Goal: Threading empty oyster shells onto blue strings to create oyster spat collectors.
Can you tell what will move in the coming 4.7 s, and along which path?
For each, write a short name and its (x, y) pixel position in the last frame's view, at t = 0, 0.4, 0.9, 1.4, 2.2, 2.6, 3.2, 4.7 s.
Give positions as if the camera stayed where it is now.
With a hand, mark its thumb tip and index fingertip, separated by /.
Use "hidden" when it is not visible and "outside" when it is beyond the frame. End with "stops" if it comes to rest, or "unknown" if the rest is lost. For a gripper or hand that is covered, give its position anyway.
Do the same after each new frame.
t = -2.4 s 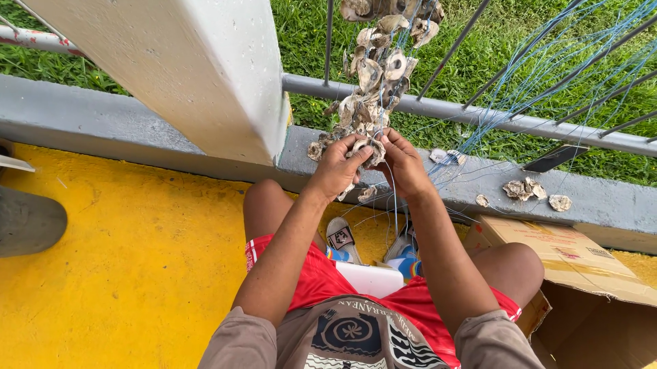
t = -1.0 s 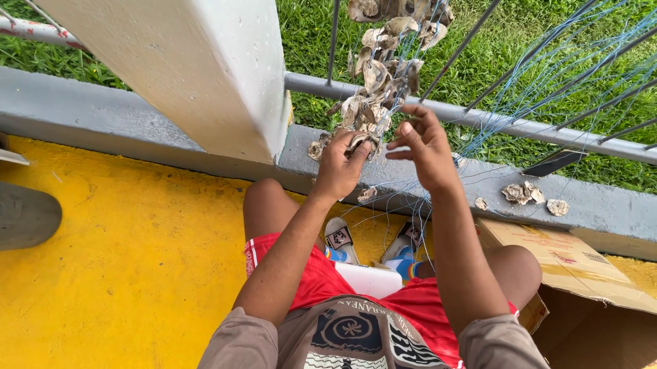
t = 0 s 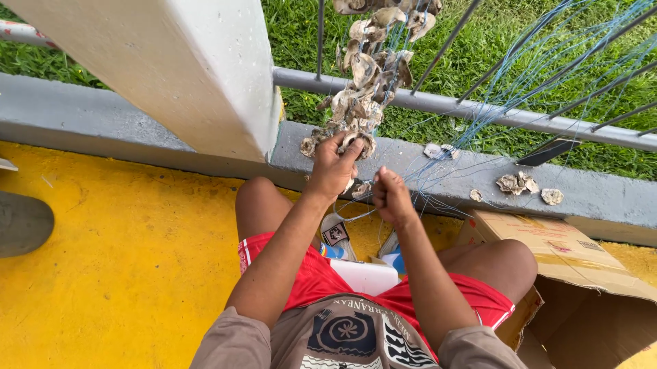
oyster shell: (357, 145) (364, 140) (364, 135) (365, 139) (361, 139) (364, 144) (353, 140) (342, 124)
blue string: (357, 215) (353, 201) (360, 214) (387, 214) (377, 152) (375, 188) (372, 174) (374, 201)
left hand: (361, 143)/(364, 146) (371, 139)/(371, 135) (368, 135)/(370, 128) (369, 139)/(371, 132) (361, 142)/(367, 131) (366, 145)/(372, 138) (357, 142)/(361, 130) (350, 122)/(351, 118)
right hand: (381, 169)/(379, 183) (363, 184)/(359, 195) (380, 173)/(372, 181) (379, 151)/(374, 151) (378, 146)/(376, 149) (376, 147)/(375, 148) (369, 142)/(364, 140) (383, 213)/(382, 217)

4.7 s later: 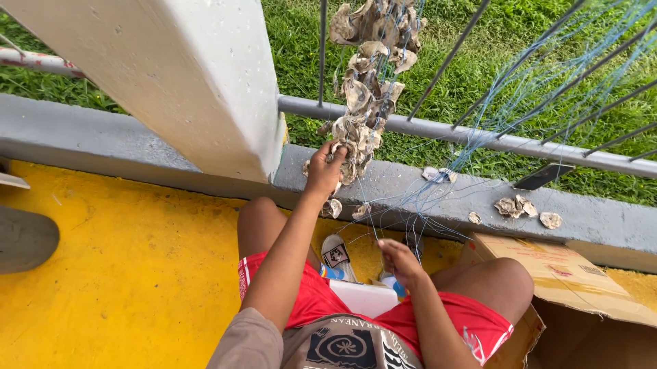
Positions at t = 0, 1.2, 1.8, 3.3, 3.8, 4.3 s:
oyster shell: (340, 153) (342, 167) (347, 200) (356, 223) (362, 228) (361, 227)
blue string: (373, 225) (370, 204) (488, 228) (378, 215) (378, 222) (365, 221)
left hand: (347, 150)/(348, 146) (349, 163)/(351, 163) (349, 161)/(356, 163) (360, 219)/(368, 206) (364, 224)/(373, 214) (370, 229)/(372, 224)
right hand: (382, 237)/(381, 242) (390, 226)/(384, 220) (589, 252)/(567, 249) (387, 219)/(382, 218) (381, 225)/(376, 224) (370, 229)/(369, 220)

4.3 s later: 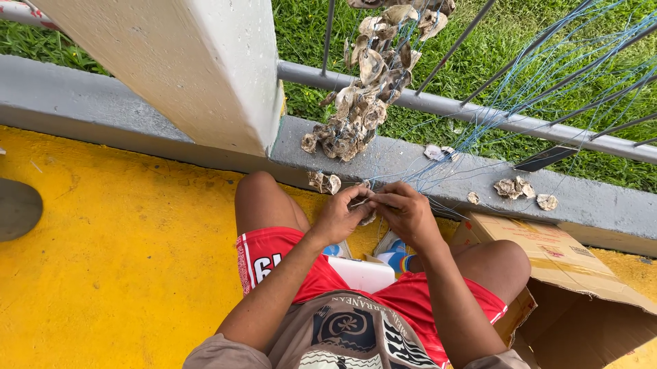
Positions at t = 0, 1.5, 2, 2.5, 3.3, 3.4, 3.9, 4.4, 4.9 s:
oyster shell: (364, 203) (343, 193) (349, 203) (349, 198) (342, 197) (345, 198) (350, 190) (347, 177) (342, 183)
blue string: (370, 197) (380, 192) (364, 196) (364, 193) (355, 188) (353, 188) (358, 173) (362, 174) (361, 182)
left hand: (374, 205)/(375, 201) (348, 190)/(346, 186) (353, 199)/(356, 199) (354, 197)/(355, 193) (347, 195)/(349, 192) (349, 194)/(351, 191) (351, 190)/(352, 180) (353, 175)/(352, 166) (347, 177)/(350, 173)
right hand: (374, 205)/(374, 196) (396, 201)/(397, 198) (372, 193)/(367, 193) (373, 193)/(370, 188) (366, 186)/(361, 185) (358, 186)/(359, 184) (358, 183)/(360, 184) (370, 168)/(367, 172) (370, 185)/(366, 188)

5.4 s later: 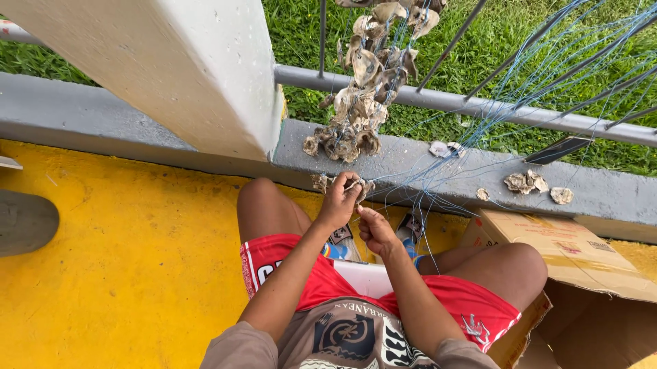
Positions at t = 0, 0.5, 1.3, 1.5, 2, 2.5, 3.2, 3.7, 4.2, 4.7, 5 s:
oyster shell: (355, 190) (347, 183) (347, 179) (350, 187) (348, 180) (362, 187) (372, 166) stops
oyster shell: (456, 150) (456, 150) (456, 150) (456, 150) (456, 150) (456, 150) (456, 150) (456, 150) (462, 134) (479, 134) (466, 169)
blue string: (358, 204) (359, 195) (367, 193) (372, 199) (389, 196) (368, 214) (368, 209) (382, 199) (374, 192) (373, 188) (366, 178)
left hand: (359, 184)/(357, 179) (351, 180)/(346, 176) (351, 177)/(344, 175) (355, 185)/(347, 185) (350, 178)/(347, 177) (363, 184)/(362, 175) (356, 195)/(358, 198) (357, 199)/(358, 203) (372, 209)/(374, 213) (372, 207)/(371, 213) (370, 193)/(371, 197)
right hand: (360, 205)/(360, 211) (368, 199)/(367, 203) (379, 202)/(374, 206) (384, 206)/(379, 209) (419, 205)/(413, 217) (370, 219)/(370, 233) (372, 226)/(374, 236) (453, 201)/(444, 204) (466, 137)/(471, 130) (474, 133)/(475, 135) (471, 168)/(474, 162)

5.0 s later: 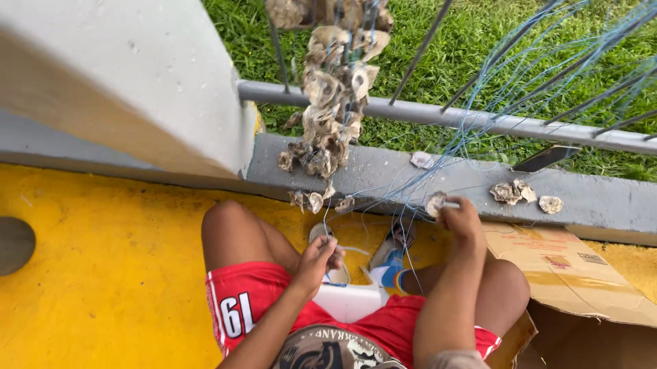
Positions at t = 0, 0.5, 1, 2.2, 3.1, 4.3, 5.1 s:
oyster shell: (436, 205) (374, 281) (337, 268) (322, 283) (316, 293) (329, 290) (320, 265)
blue string: (327, 225) (355, 258) (338, 249) (347, 253) (343, 276) (342, 263) (347, 264)
left hand: (332, 243)/(334, 246) (340, 262)/(339, 253) (335, 261)/(329, 247) (327, 272)/(329, 263) (324, 279)/(326, 267) (334, 270)/(335, 267) (330, 256)/(328, 251)
right hand: (441, 204)/(445, 197) (378, 283)/(384, 282) (427, 256)/(431, 257) (393, 265)/(380, 274) (353, 276)/(354, 271) (338, 281)/(337, 273) (368, 268)/(367, 264)

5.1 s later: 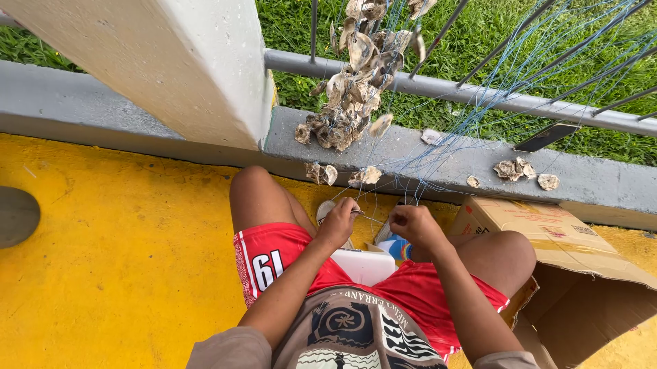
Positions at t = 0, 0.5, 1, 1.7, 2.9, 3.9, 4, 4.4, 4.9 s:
oyster shell: (347, 217) (353, 207) (355, 211) (358, 195) (358, 201) (357, 200) (356, 198) (355, 203) (351, 179)
blue string: (372, 218) (369, 218) (372, 198) (367, 193) (363, 191) (366, 191) (364, 189) (357, 182) (358, 170)
left hand: (355, 211)/(354, 206) (355, 206)/(362, 204) (366, 205)/(358, 205) (361, 191)/(358, 190) (364, 195)/(358, 199) (365, 195)/(361, 192) (366, 194)/(360, 192) (361, 189)/(361, 190) (350, 180)/(350, 180)
right hand: (392, 223)/(391, 219) (379, 229)/(376, 227) (383, 198)/(379, 197) (373, 204)/(371, 204) (364, 196)/(366, 196) (362, 203)/(362, 202) (362, 203)/(362, 200) (361, 195)/(355, 188) (358, 173)/(360, 166)

